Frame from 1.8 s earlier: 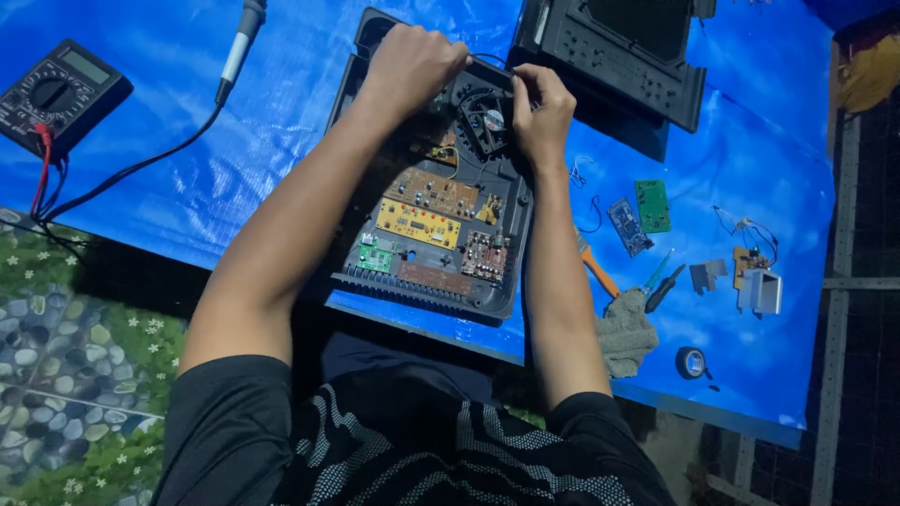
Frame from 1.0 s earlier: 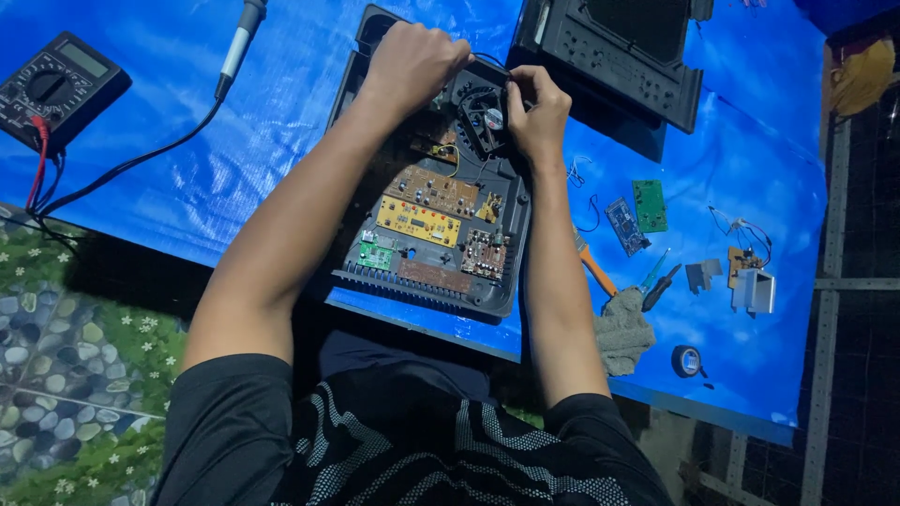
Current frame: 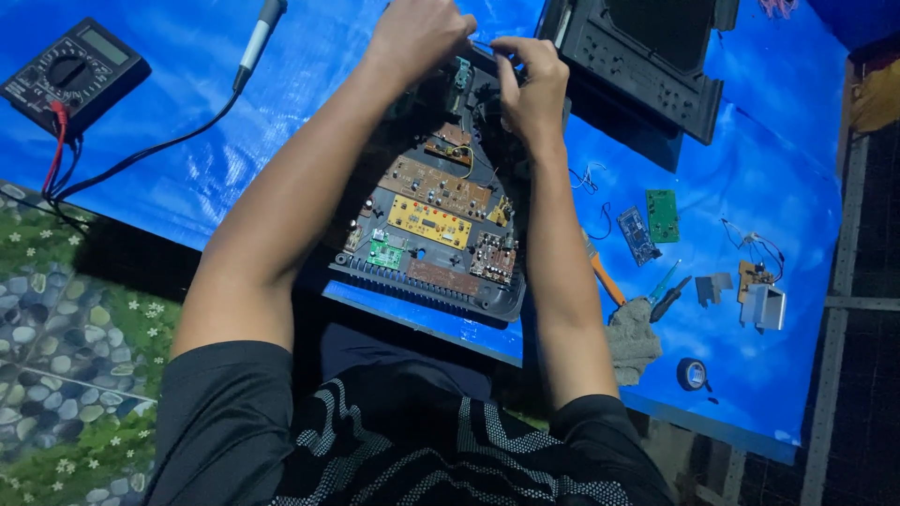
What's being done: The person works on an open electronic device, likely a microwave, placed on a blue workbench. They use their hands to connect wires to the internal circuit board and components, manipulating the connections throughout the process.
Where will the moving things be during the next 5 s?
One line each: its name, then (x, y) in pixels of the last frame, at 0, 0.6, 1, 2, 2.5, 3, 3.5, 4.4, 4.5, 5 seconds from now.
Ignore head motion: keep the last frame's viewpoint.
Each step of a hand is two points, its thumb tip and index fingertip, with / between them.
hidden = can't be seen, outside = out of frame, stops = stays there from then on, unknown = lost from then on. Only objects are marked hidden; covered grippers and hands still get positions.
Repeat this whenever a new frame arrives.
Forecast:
black fan lead wire: (487, 46) (488, 38) (500, 35) (491, 40) (479, 50) stops
left hand: (452, 29)/(449, 32) (438, 23)/(437, 31) (452, 27)/(439, 31) (446, 41)/(433, 38) (406, 57)/(408, 58) (400, 57)/(419, 52) (402, 60)/(420, 46) (433, 53)/(417, 56) stops
right hand: (501, 56)/(495, 42) (507, 53)/(505, 37) (456, 74)/(449, 58) (459, 60)/(456, 52) (444, 67)/(445, 62) (451, 63)/(449, 59) (449, 60)/(446, 58) (446, 61)/(446, 57) stops

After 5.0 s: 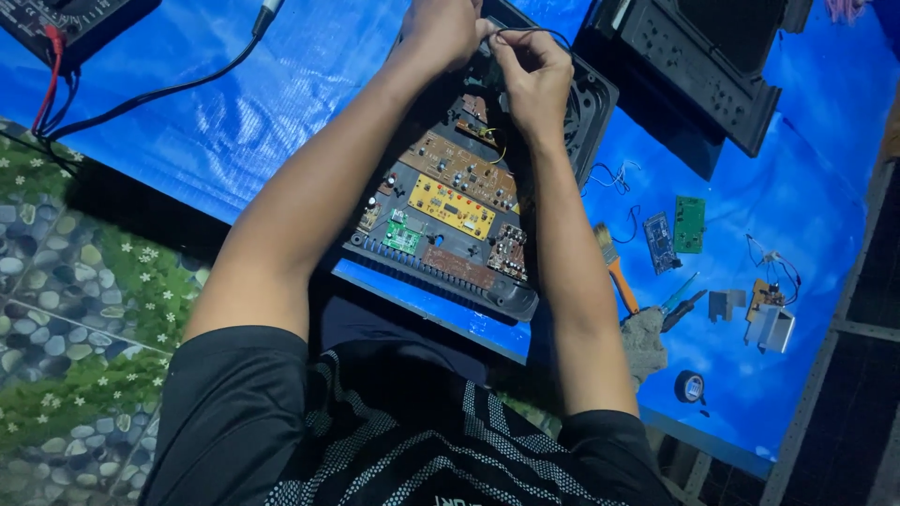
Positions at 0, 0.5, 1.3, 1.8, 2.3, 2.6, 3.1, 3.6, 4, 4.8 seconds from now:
right hand: (498, 43)/(498, 39) (502, 43)/(502, 29) (491, 52)/(497, 56) (495, 56)/(495, 52) (516, 79)/(519, 55) (589, 89)/(592, 68) (581, 105)/(589, 82) (591, 157)/(595, 134) (647, 175)/(656, 137) (611, 189)/(636, 168)

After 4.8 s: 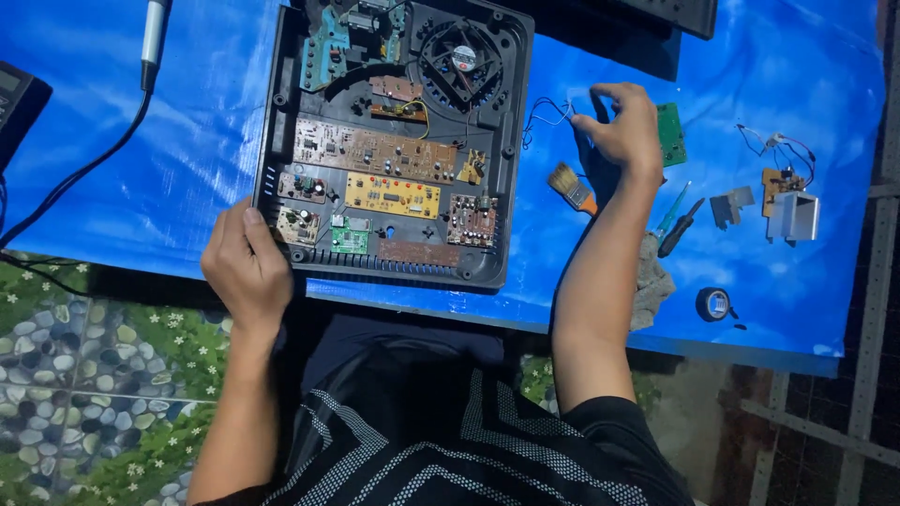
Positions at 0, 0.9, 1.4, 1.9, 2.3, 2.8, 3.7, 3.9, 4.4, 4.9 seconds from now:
long thin black wire: (534, 110) (534, 110) (534, 110) (534, 110) (535, 127) (551, 133) (464, 222) (449, 222) (415, 223) (399, 230)
short black and white wire scraps: (567, 111) (575, 115) (595, 82) (583, 109) stops
left hand: (252, 213)/(260, 196) (250, 212)/(262, 199) (242, 201)/(256, 201) (243, 201)/(260, 216) (237, 203)/(250, 200) (239, 205)/(213, 174) (439, 212)/(442, 209) (416, 206)/(434, 218) (401, 219)/(415, 217) (405, 226)/(413, 220)
right hand: (578, 122)/(598, 90) (584, 119)/(586, 104) (602, 98)/(606, 90) (600, 100)/(607, 80) (517, 142)/(521, 117) (560, 106)/(558, 89) (449, 187)/(437, 171) (432, 192)/(413, 174) (413, 193)/(396, 180) (400, 185)/(384, 174)

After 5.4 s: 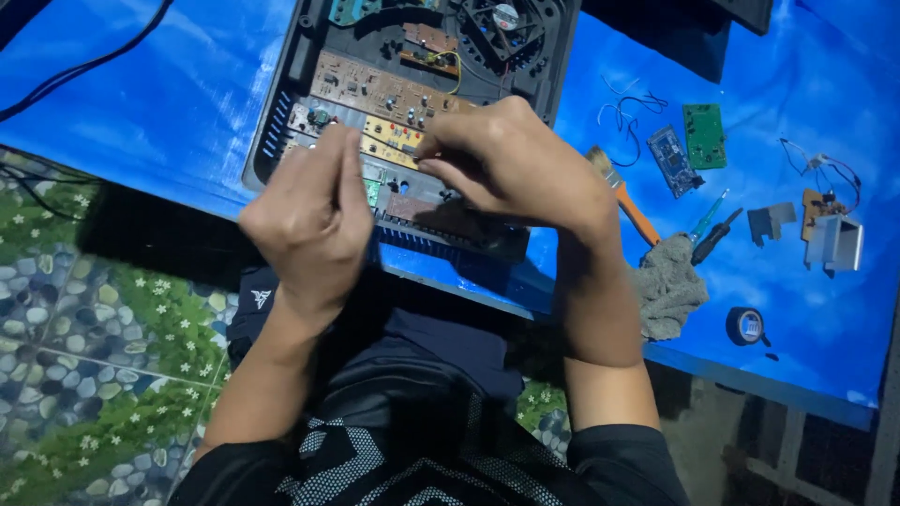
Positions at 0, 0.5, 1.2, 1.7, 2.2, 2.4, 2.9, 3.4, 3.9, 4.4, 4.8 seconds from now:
long thin black wire: (388, 145) (394, 161) (354, 113) (422, 98) (462, 88) (428, 63) (427, 67) (412, 69) (420, 72) (421, 69) (407, 83)
left hand: (346, 138)/(355, 127) (339, 149)/(348, 141) (289, 146)/(298, 136) (400, 159)/(405, 139) (421, 154)/(434, 143) (413, 126)/(435, 115) (398, 91)/(432, 76) (336, 65)/(347, 19) (329, 61)/(328, 13) (302, 64)/(330, 34) (266, 67)/(299, 41)
right hand: (432, 164)/(429, 157) (457, 188)/(458, 178) (537, 93)/(525, 75) (427, 120)/(421, 112) (466, 83)/(469, 16) (439, 135)/(434, 43) (449, 110)/(444, 85) (480, 112)/(473, 90) (495, 120)/(490, 100) (520, 110)/(517, 92) (507, 123)/(505, 105)

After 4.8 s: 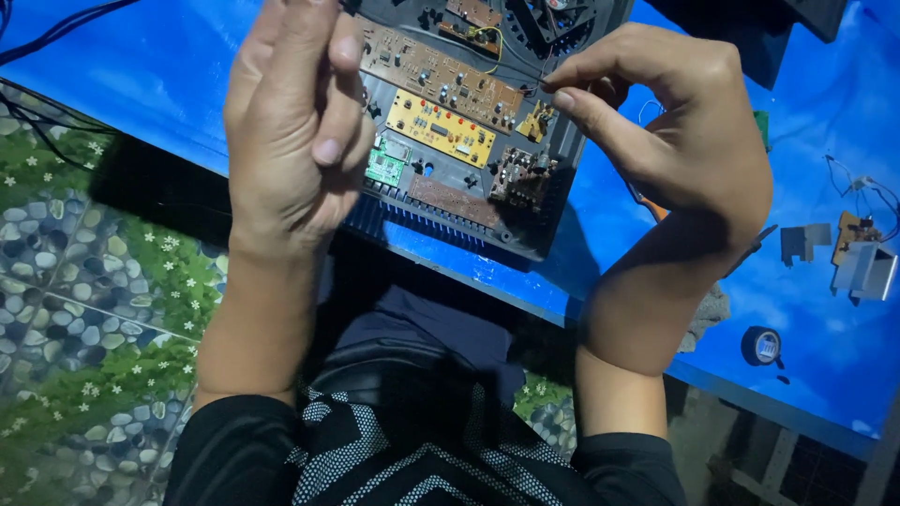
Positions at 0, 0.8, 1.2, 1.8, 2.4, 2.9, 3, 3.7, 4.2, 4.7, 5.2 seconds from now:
long thin black wire: (453, 44) (428, 61) (448, 63) (495, 64) (589, 83) (585, 25) (578, 33) (510, 125) (497, 116) (511, 123) (499, 149)
left hand: (300, 6)/outside (283, 19)/outside (335, 33)/outside (394, 53)/(420, 28) (472, 97)/(492, 88) (470, 111)/(480, 84) (464, 105)/(453, 47) (495, 119)/(507, 128) (469, 76)/(482, 125) (491, 111)/(459, 166) (474, 142)/(457, 155)
right hand: (556, 102)/(557, 81) (546, 135)/(546, 115) (551, 127)/(550, 102) (533, 122)/(545, 29) (636, 103)/(653, 62) (612, 48)/(626, 26) (586, 62)/(597, 45) (523, 144)/(519, 116) (568, 157)/(528, 150) (530, 139)/(520, 112) (530, 163)/(525, 149)

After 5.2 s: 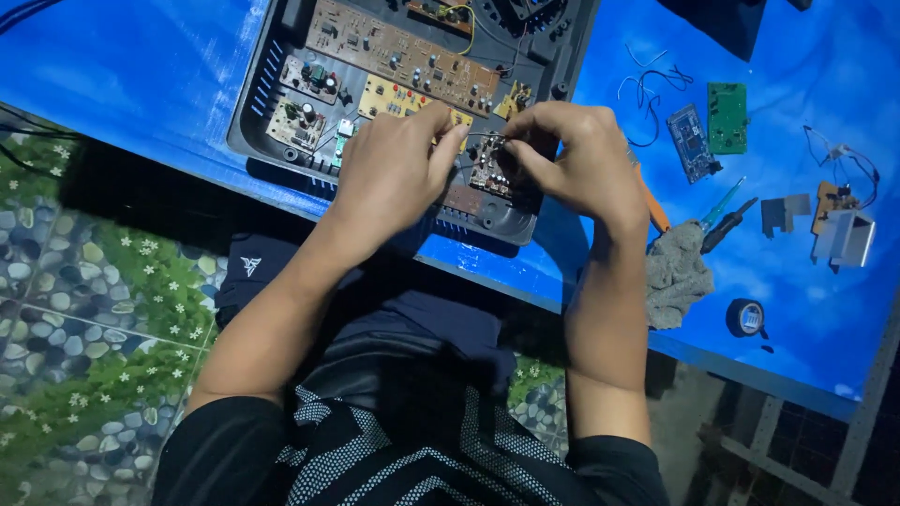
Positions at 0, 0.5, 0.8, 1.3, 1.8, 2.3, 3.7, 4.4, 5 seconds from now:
left hand: (455, 128)/(438, 143) (429, 123)/(422, 126) (433, 121)/(427, 125) (437, 122)/(430, 122) (436, 122)/(429, 129) (439, 122)/(433, 127) (434, 121)/(428, 131) stops

